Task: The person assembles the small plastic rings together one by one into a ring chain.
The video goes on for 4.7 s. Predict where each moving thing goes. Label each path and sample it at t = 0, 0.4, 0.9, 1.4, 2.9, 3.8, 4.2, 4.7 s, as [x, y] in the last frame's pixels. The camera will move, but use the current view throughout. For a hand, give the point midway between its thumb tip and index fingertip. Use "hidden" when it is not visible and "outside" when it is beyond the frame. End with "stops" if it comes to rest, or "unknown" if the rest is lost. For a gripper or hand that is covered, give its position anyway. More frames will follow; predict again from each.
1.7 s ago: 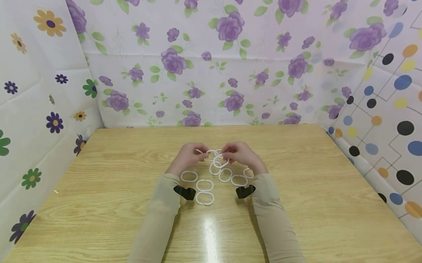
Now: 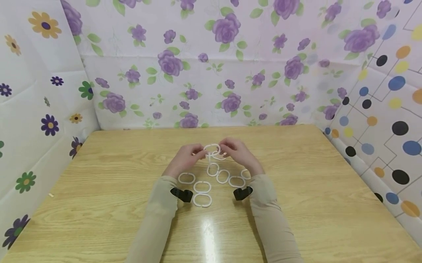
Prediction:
white plastic ring: [219, 155] [219, 155] [224, 163] [227, 160] [225, 149] [217, 146] stops
right hand: [216, 147] [219, 160] [223, 166] [226, 163] [225, 146] [216, 142] [213, 145] [213, 145]

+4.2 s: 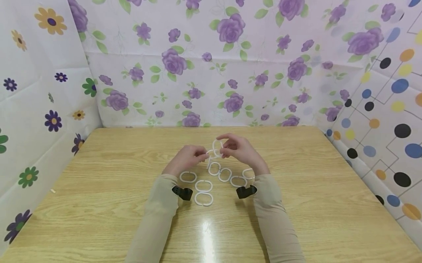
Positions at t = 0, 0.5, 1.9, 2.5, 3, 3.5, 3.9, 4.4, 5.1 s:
white plastic ring: [209, 163] [212, 165] [213, 167] [211, 168] [201, 165] [202, 166] [202, 168] [202, 168] [207, 167]
white plastic ring: [212, 154] [212, 155] [211, 156] [208, 157] [204, 155] [201, 157] [200, 160] [198, 161] [203, 160]
white plastic ring: [218, 148] [217, 146] [208, 147] [209, 147] [205, 145] [204, 147] [203, 150] [203, 151] [206, 150]
white plastic ring: [214, 168] [214, 168] [214, 168] [214, 168] [214, 168] [217, 171] [218, 166] [219, 148] [213, 147]
left hand: [206, 156] [206, 156] [205, 152] [202, 148] [199, 145] [199, 145] [200, 146] [200, 148] [203, 150]
right hand: [216, 144] [215, 144] [209, 152] [210, 151] [208, 166] [212, 172] [214, 164] [218, 148] [212, 147]

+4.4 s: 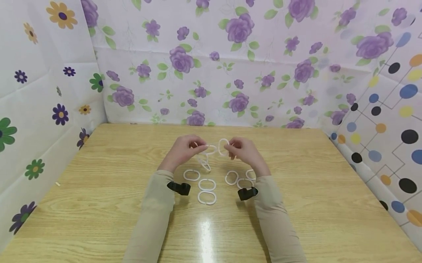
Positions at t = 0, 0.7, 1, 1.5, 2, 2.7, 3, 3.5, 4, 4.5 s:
white plastic ring: [206, 167] [212, 166] [212, 166] [213, 167] [219, 170] [219, 170] [219, 170] hidden hidden hidden
white plastic ring: [203, 159] [208, 159] [209, 160] [209, 162] [215, 166] [212, 167] [211, 166] hidden hidden hidden
white plastic ring: [208, 150] [211, 149] [212, 150] [213, 151] [215, 157] [213, 157] [211, 155] [204, 149] stops
white plastic ring: [224, 148] [219, 146] [218, 147] [218, 148] [219, 145] [216, 147] [213, 147] [206, 138] [206, 139] [208, 141]
left hand: [205, 146] [208, 149] [208, 149] [207, 149] [209, 150] [208, 149] [205, 146] [198, 138] [199, 139] [201, 141]
right hand: [223, 147] [218, 146] [217, 147] [217, 148] [219, 145] [215, 152] [213, 151] [209, 165] [210, 180] [210, 174]

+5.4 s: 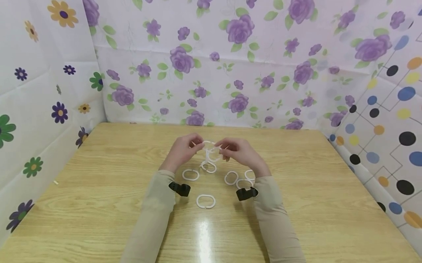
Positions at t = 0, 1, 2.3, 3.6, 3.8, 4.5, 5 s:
white plastic ring: [208, 145] [210, 150] [210, 156] hidden hidden hidden hidden
white plastic ring: [231, 178] [231, 178] [231, 178] [231, 179] [231, 176] [227, 158] [227, 149]
left hand: [202, 144] [206, 148] [205, 149] stops
right hand: [215, 148] [215, 146] [216, 149] [230, 169] [229, 167] [226, 152] [227, 145]

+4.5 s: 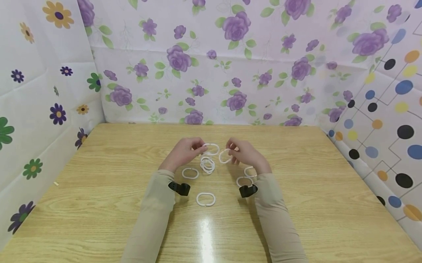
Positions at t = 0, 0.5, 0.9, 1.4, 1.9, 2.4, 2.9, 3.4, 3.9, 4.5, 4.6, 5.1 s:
white plastic ring: [210, 149] [211, 149] [211, 149] [212, 150] [212, 153] [212, 155] [215, 163] [214, 158] [212, 156] [210, 152] [208, 150] [206, 146]
white plastic ring: [226, 156] [225, 147] [228, 143] [226, 148] [221, 153] [221, 155] [219, 155] [217, 149] [214, 148] [210, 144] [208, 141] [205, 138]
left hand: [205, 150] [205, 150] [205, 150] [207, 151] [209, 153] [211, 155] [212, 158] [208, 154] [207, 149] [203, 143] [201, 141] [198, 138]
right hand: [225, 150] [225, 143] [228, 138] [225, 140] [218, 145] [217, 147] [216, 148] [217, 143] [218, 148] [218, 145] [214, 147] [200, 184]

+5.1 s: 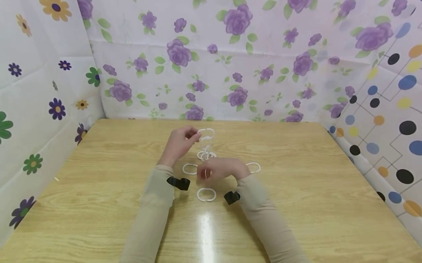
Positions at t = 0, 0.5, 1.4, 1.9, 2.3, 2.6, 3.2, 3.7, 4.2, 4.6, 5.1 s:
white plastic ring: [206, 134] [207, 136] [208, 140] [210, 142] [211, 144] [212, 144] [211, 146] [213, 146] [213, 146] hidden hidden
white plastic ring: [206, 194] [209, 191] [216, 153] [218, 138] [218, 137] [219, 137] [218, 137] [218, 135] [215, 137] stops
left hand: [198, 134] [199, 136] [202, 140] [204, 141] stops
right hand: [200, 180] [204, 185] [213, 146] [217, 137] [217, 137] [216, 138] [215, 139] [216, 136] [212, 138] [211, 137] [214, 134]

